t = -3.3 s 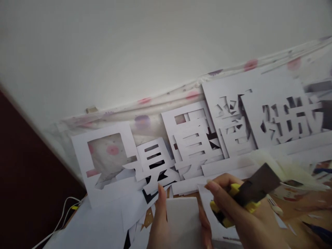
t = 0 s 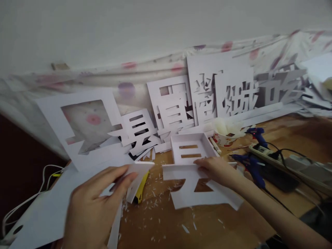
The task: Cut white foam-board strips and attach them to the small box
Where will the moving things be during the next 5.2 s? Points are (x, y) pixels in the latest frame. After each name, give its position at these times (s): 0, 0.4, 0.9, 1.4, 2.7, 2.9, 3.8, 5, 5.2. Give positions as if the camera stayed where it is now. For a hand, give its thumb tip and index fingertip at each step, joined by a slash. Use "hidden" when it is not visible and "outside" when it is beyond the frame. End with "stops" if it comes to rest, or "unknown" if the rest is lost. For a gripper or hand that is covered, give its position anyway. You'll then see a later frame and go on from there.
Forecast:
short white foam-board strip: (138, 177) (177, 181) (181, 179) (180, 182) (175, 183) stops
left hand: (129, 173)/(130, 169) (172, 183)/(180, 181) (176, 179)/(182, 179) (175, 180)/(181, 178) (164, 182)/(165, 181) stops
right hand: (197, 167)/(199, 165) (203, 177)/(198, 172) (201, 186)/(194, 185) (184, 183)/(183, 182) (186, 182)/(185, 180) (186, 183)/(186, 181) (187, 183)/(184, 178) stops

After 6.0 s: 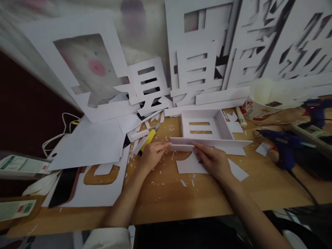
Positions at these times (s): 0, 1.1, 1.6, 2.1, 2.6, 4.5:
yellow utility knife: (149, 138) (149, 138) (149, 138) (149, 138) (149, 138) (173, 138)
short white foam-board strip: (182, 148) (182, 148) (182, 148) (182, 147) (181, 147) (153, 145)
left hand: (170, 146)/(171, 143) (169, 146)/(171, 143) (170, 146)/(171, 144) (170, 146)/(171, 144) (167, 145)/(172, 144) (166, 143)/(163, 143)
right hand: (195, 149)/(193, 145) (195, 149)/(192, 145) (196, 149)/(193, 146) (196, 149)/(193, 146) (197, 148)/(193, 145) (176, 121)/(171, 118)

